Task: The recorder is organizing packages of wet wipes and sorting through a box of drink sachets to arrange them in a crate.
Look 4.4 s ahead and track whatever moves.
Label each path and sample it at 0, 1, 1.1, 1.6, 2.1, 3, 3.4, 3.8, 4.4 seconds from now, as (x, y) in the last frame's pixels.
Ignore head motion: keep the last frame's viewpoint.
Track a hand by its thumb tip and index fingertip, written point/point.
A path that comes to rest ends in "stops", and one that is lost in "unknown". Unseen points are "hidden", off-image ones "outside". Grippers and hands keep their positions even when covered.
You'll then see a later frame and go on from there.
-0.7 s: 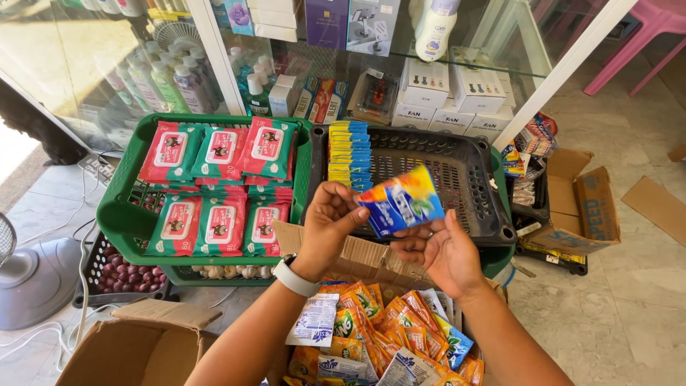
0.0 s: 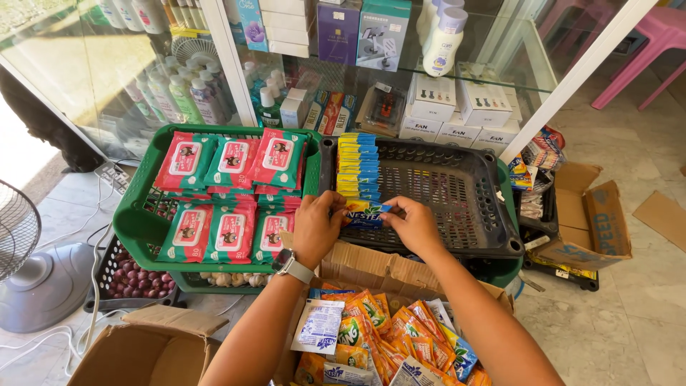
blue and yellow Nestea sachet: hidden hidden hidden hidden hidden hidden (387, 306) (381, 245) (365, 217)
left hand: (345, 210)/(340, 202) (340, 210)/(335, 204) (340, 209)/(334, 202) (346, 206)/(341, 192) (364, 298)/(357, 293) (359, 302)/(355, 295) (380, 302)/(373, 294) (372, 249)/(369, 220) (352, 213)/(351, 206)
right hand: (384, 215)/(384, 207) (378, 215)/(383, 209) (378, 215)/(383, 209) (389, 207)/(394, 201) (387, 277)/(389, 272) (377, 306)/(371, 281) (387, 295)/(382, 274) (410, 245)/(408, 227) (384, 223)/(387, 217)

